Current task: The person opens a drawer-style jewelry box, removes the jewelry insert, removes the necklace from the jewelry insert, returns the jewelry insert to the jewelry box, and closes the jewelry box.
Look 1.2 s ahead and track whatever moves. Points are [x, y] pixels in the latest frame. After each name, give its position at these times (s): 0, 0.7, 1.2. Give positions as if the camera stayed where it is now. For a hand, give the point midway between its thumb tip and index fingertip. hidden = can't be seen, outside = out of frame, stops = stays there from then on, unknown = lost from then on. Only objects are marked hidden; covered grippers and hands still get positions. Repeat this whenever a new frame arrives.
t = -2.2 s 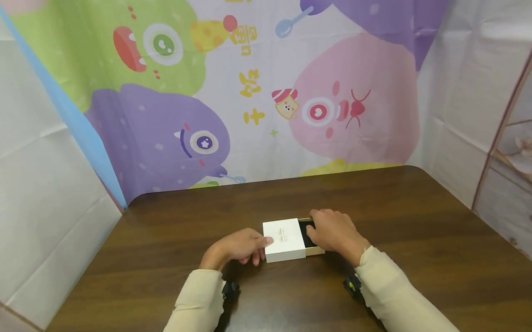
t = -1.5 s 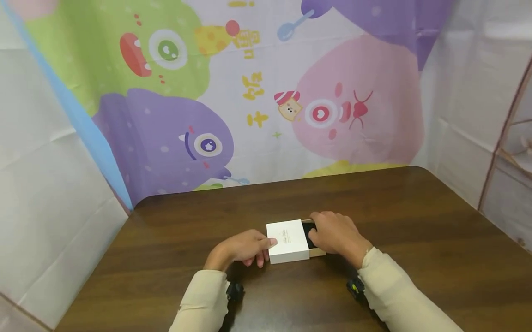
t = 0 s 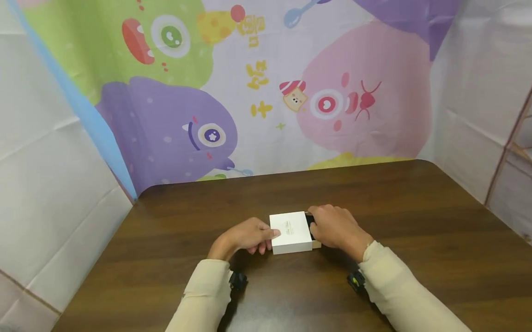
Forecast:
tan jewelry box drawer with black insert: [313, 231] [307, 217] hidden

